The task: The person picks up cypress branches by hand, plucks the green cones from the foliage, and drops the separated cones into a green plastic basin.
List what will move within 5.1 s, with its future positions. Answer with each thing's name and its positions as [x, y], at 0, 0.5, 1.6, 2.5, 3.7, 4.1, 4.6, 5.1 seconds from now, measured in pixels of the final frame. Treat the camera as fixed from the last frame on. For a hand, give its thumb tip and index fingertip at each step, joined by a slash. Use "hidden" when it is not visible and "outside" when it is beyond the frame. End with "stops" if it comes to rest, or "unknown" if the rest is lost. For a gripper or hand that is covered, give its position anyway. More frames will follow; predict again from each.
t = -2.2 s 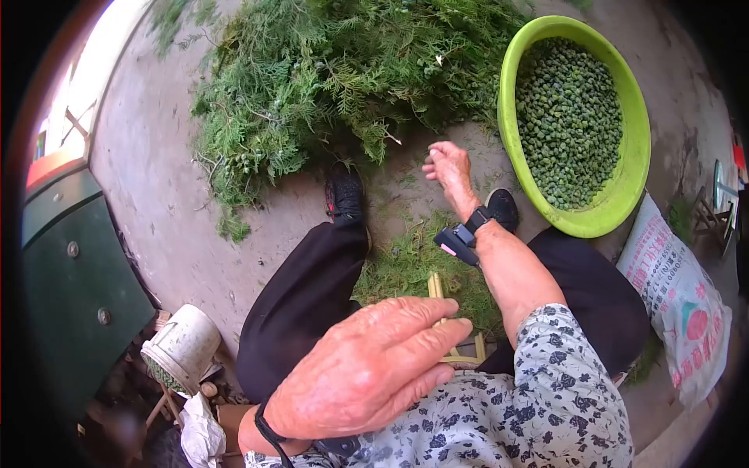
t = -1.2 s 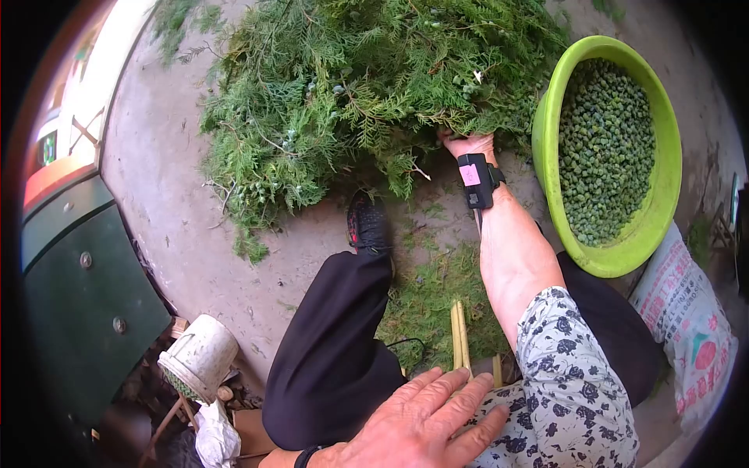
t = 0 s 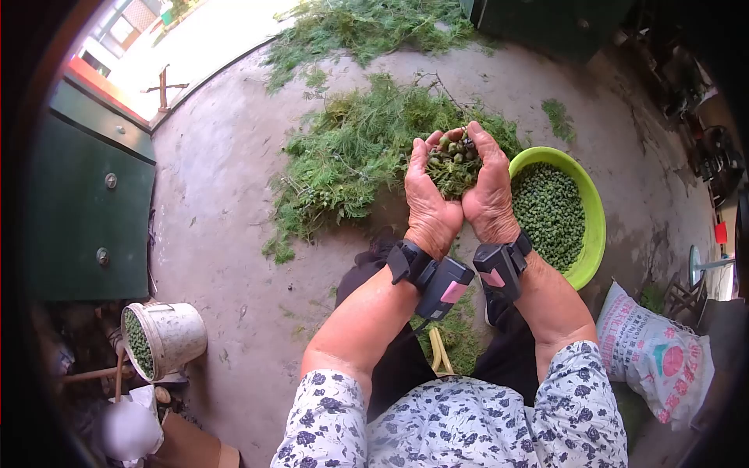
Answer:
handful of green cypress cones and sprigs: [453, 165] [473, 159] [463, 159] [477, 165] [472, 163] [473, 158] [467, 153] [473, 159]
left hand: [417, 139]/[440, 134] [444, 132]/[460, 128] [444, 137]/[459, 133] [459, 139]/[476, 138] [458, 132]/[473, 134] [450, 134]/[467, 132] [448, 127]/[464, 127] [452, 133]/[468, 132]
right hand: [474, 127]/[460, 133] [503, 125]/[480, 128] [493, 120]/[483, 111] [521, 116]/[509, 105] [475, 153]/[476, 137] [500, 130]/[495, 129] [507, 133]/[500, 131] [497, 134]/[490, 126]

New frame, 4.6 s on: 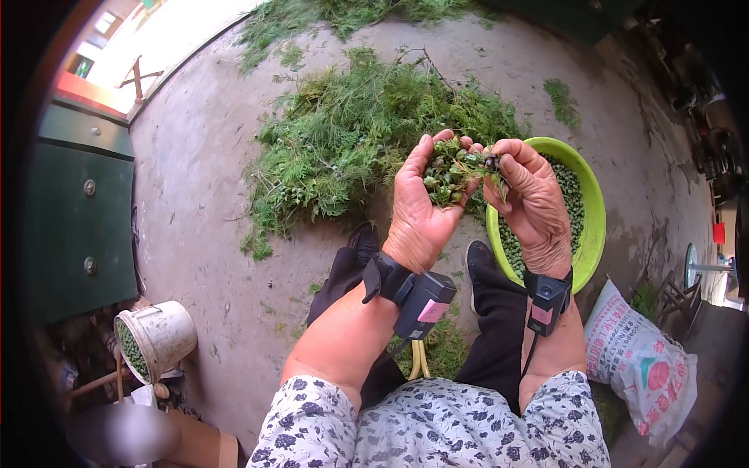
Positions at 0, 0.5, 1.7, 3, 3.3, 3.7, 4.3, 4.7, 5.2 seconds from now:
handful of green cypress cones and sprigs: [449, 171] [457, 177] [431, 161] [440, 166] [433, 160] [441, 165] [449, 170] [442, 162] [448, 160]
left hand: [425, 136]/[447, 135] [431, 142]/[453, 140] [404, 129]/[432, 121] [413, 137]/[440, 129] [403, 130]/[430, 123] [416, 136]/[444, 129] [425, 139]/[452, 133] [411, 134]/[438, 125] [422, 136]/[449, 133]
right hand: [504, 156]/[495, 151] [490, 153]/[482, 140] [444, 209]/[441, 159] [468, 173]/[471, 158] [483, 251]/[466, 235] [465, 179]/[464, 160] [476, 167]/[473, 156] [478, 219]/[469, 206] [452, 204]/[439, 187]

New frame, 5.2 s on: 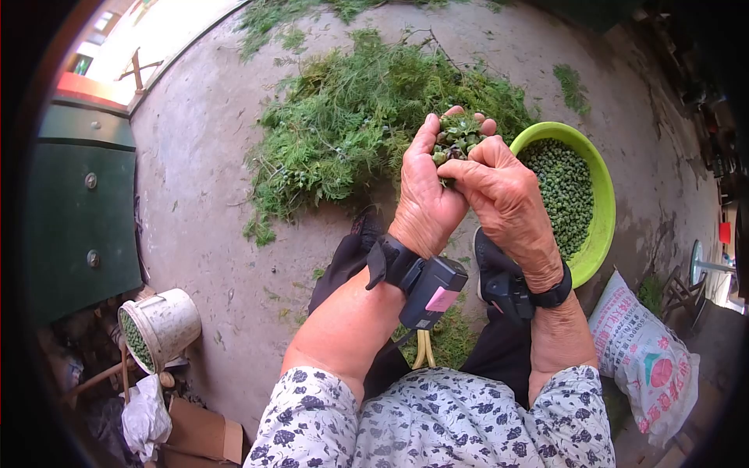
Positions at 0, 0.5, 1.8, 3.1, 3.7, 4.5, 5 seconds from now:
handful of green cypress cones and sprigs: [456, 140] [444, 140] [455, 146] [448, 142] [449, 142] [487, 162] [484, 157]
left hand: [429, 115]/[458, 112] [413, 110]/[440, 102] [429, 114]/[459, 109] [420, 110]/[451, 103] [423, 112]/[453, 105] [465, 129]/[494, 127] [463, 124]/[490, 121]
right hand: [461, 187]/[448, 169] [480, 246]/[468, 231] [516, 143]/[517, 126] [493, 196]/[488, 184] [530, 145]/[518, 135] [520, 152]/[518, 143] [534, 153]/[528, 143]

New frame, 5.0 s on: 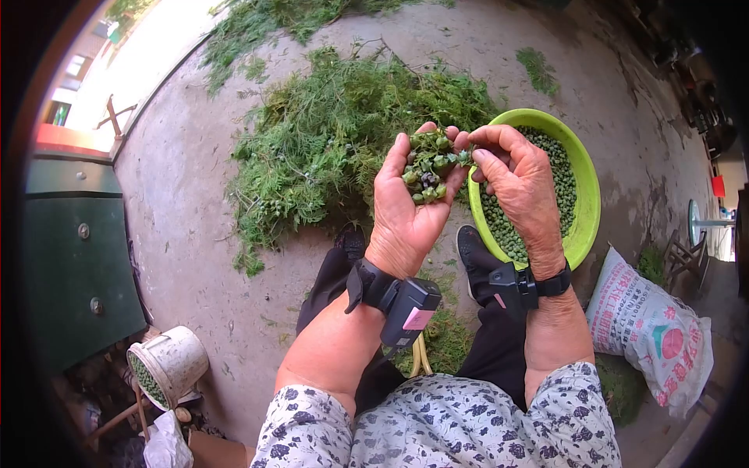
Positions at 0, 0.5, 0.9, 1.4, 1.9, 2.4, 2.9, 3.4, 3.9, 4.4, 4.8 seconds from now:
handful of green cypress cones and sprigs: [428, 165] [423, 164] [405, 158] [407, 161] [416, 162] [410, 159] [414, 163] [438, 179] [433, 176] [418, 164] [410, 159]
left hand: [401, 135]/[429, 126] [392, 134]/[421, 125] [378, 133]/[404, 121] [382, 133]/[408, 121] [393, 131]/[418, 125] [384, 132]/[411, 118] [387, 132]/[414, 122] [420, 143]/[446, 139] [410, 143]/[436, 136] [391, 131]/[418, 121] [381, 132]/[410, 119]
right hand: [477, 151]/[469, 141] [463, 162]/[461, 145] [471, 146]/[465, 132] [567, 130]/[559, 120] [586, 154]/[588, 143] [565, 136]/[558, 143] [464, 159]/[467, 133] [482, 130]/[476, 120] [465, 144]/[460, 141] [444, 174]/[447, 156] [464, 153]/[454, 144]

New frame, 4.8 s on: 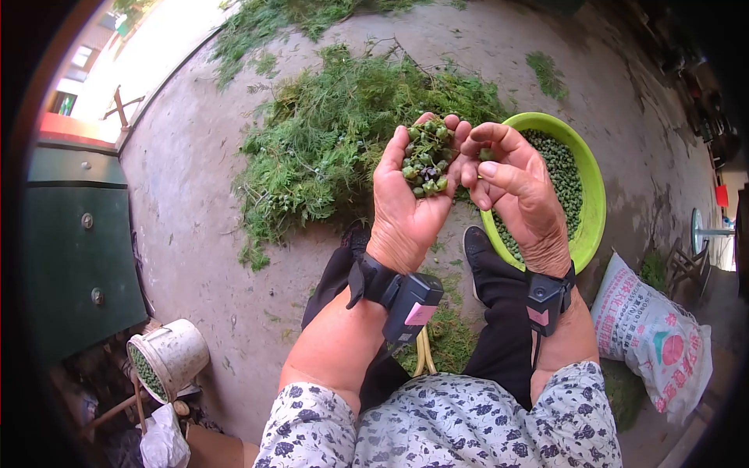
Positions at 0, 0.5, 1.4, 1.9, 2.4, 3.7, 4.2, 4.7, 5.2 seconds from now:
handful of green cypress cones and sprigs: [427, 157] [426, 159] [420, 152] [411, 156] [413, 154] [412, 152] [409, 149] [417, 151] [427, 158]
left hand: [400, 128]/[429, 117] [398, 131]/[425, 116] [392, 128]/[418, 113] [381, 131]/[408, 116] [382, 128]/[407, 117] [380, 129]/[425, 116] [380, 130]/[412, 116] [388, 129]/[418, 115] [401, 132]/[433, 121]
right hand: [483, 152]/[473, 143] [450, 168]/[447, 164] [431, 197]/[437, 172] [468, 164]/[456, 161] [469, 156]/[456, 158] [431, 183]/[435, 162] [475, 159]/[472, 145] [550, 140]/[553, 126] [469, 173]/[470, 156]

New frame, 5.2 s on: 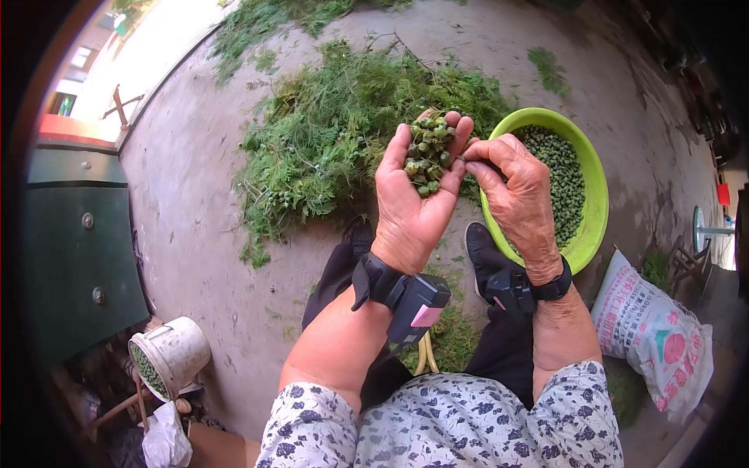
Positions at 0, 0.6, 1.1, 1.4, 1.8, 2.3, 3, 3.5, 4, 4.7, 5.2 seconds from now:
handful of green cypress cones and sprigs: [428, 153] [433, 151] [428, 150] [426, 147] [433, 151] [445, 145] [438, 148] [425, 150] [431, 156] [405, 153] [412, 151]
left hand: [401, 127]/[434, 115] [407, 125]/[447, 110] [400, 124]/[431, 108] [398, 120]/[429, 106] [403, 126]/[439, 108] [415, 127]/[442, 116] [415, 126]/[429, 115] [404, 121]/[420, 111] [408, 130]/[430, 116] [383, 126]/[403, 110] [384, 121]/[400, 106]
right hand: [471, 169]/[472, 151] [449, 180]/[450, 155] [464, 208]/[462, 198] [471, 175]/[471, 162] [465, 166]/[465, 155] [438, 182]/[439, 163] [438, 181]/[437, 167] [466, 218]/[459, 208] [489, 145]/[491, 141] [459, 153]/[445, 150] [464, 151]/[436, 152]

